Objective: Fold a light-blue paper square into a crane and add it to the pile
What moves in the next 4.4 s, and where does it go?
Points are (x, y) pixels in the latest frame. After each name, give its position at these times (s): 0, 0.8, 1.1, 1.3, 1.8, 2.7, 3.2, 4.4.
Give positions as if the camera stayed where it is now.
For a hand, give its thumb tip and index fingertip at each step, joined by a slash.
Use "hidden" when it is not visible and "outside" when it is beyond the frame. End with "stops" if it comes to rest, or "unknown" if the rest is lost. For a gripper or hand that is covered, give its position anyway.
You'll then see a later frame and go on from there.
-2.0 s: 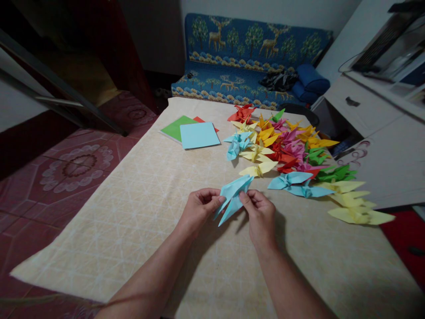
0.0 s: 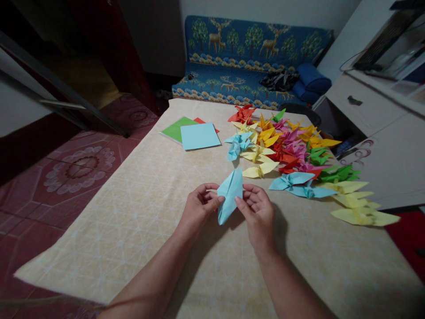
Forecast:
light-blue partly folded origami paper: (230, 195) (233, 202) (234, 216) (232, 221) stops
left hand: (228, 198)/(221, 190) (224, 202)/(220, 200) (221, 217)/(222, 211) (208, 219)/(216, 211) (226, 231)/(231, 227) (223, 225)/(226, 227) (225, 224)/(226, 226) (219, 210)/(223, 207)
right hand: (236, 197)/(243, 188) (243, 194)/(249, 185) (248, 216)/(249, 207) (252, 227)/(251, 214) (235, 231)/(231, 226) (237, 224)/(236, 228) (236, 223)/(237, 227) (235, 212)/(232, 208)

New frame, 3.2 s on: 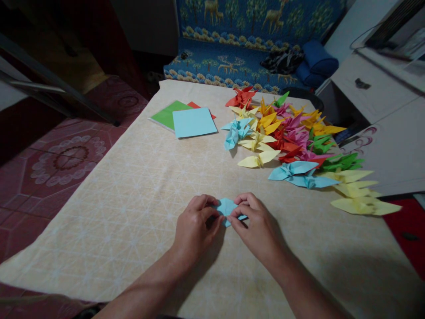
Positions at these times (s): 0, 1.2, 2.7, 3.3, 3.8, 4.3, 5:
left hand: (220, 216)/(222, 219) (215, 202)/(219, 198) (218, 203)/(224, 205) (218, 202)/(223, 204) (212, 211)/(226, 208) (200, 203)/(201, 199) (220, 228)/(217, 218)
right hand: (233, 215)/(233, 219) (232, 204)/(228, 200) (236, 204)/(227, 209) (232, 204)/(226, 202) (237, 213)/(224, 209) (232, 217)/(232, 212) (239, 223)/(236, 219)

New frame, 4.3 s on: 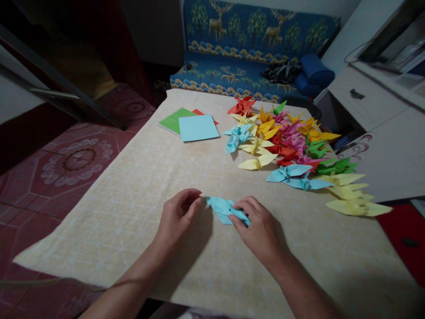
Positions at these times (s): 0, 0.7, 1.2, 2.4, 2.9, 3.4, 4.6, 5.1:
light-blue partly folded origami paper: (225, 211) (229, 207) (218, 208) (231, 219) (226, 215) stops
left hand: (203, 200)/(204, 197) (222, 222)/(218, 213) (218, 208)/(217, 205) (223, 221)/(229, 223) (219, 228)/(227, 225) (221, 223)/(224, 224) (217, 220)/(218, 220) (217, 218)/(217, 219)
right hand: (233, 215)/(233, 210) (239, 219)/(236, 215) (228, 237)/(223, 227) (242, 216)/(230, 217) (237, 221)/(228, 216) (231, 225)/(227, 226) (230, 218)/(230, 221) (232, 220)/(230, 223)

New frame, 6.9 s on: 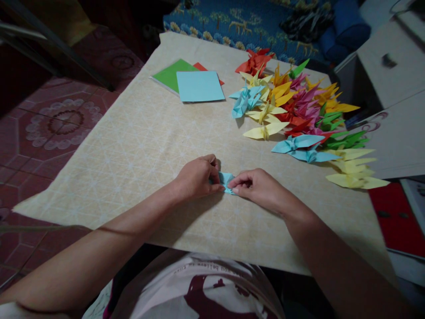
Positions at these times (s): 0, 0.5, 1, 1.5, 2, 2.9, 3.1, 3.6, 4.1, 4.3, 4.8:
light-blue partly folded origami paper: (226, 183) (225, 182) (226, 182) (227, 185) (221, 176) (230, 186) (231, 183) (229, 177) stops
left hand: (221, 188)/(217, 187) (221, 188)/(217, 187) (214, 186)/(215, 181) (200, 179)/(199, 172) (230, 170)/(222, 167) (235, 180)/(234, 171) (232, 190)/(232, 177) (223, 182)/(226, 181) (222, 185)/(225, 187) (221, 184)/(225, 186) (221, 183)/(225, 184)
right hand: (232, 191)/(228, 190) (232, 191)/(232, 192) (233, 191)/(236, 187) (233, 182)/(236, 184) (236, 182)/(235, 177) (243, 187)/(235, 192) (241, 185)/(234, 190) (237, 181)/(230, 185) (235, 189)/(230, 190) (230, 190)/(230, 189) (234, 184)/(233, 187)

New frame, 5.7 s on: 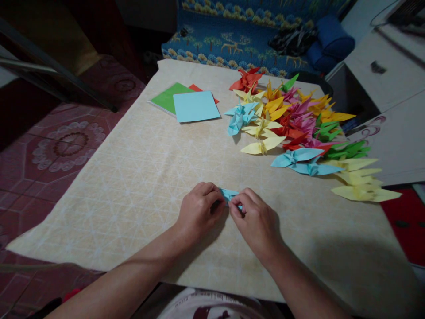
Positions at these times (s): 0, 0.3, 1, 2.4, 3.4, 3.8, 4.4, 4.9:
light-blue partly folded origami paper: (228, 197) (230, 198) (233, 195) (235, 162) (235, 163) (233, 161) (235, 159) (238, 159)
left hand: (220, 202)/(224, 203) (220, 201)/(223, 199) (213, 194)/(210, 182) (243, 156)/(237, 163) (236, 149)/(233, 165) (237, 154)/(233, 161) (239, 152)/(237, 163) (238, 152)/(235, 168)
right hand: (236, 202)/(234, 206) (236, 199)/(239, 194) (232, 195)/(238, 205) (241, 156)/(241, 164) (241, 158)/(240, 168) (238, 158)/(239, 162) (241, 159)/(246, 159) (242, 160)/(244, 164)

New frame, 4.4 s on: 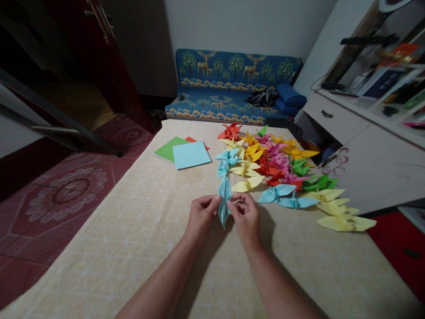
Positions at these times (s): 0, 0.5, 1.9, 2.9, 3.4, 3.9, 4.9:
left hand: (225, 196)/(226, 205) (224, 196)/(224, 210) (228, 201)/(228, 201) (228, 202)/(228, 203) (232, 209)/(230, 208) (229, 207)/(229, 207) (222, 204)/(224, 202)

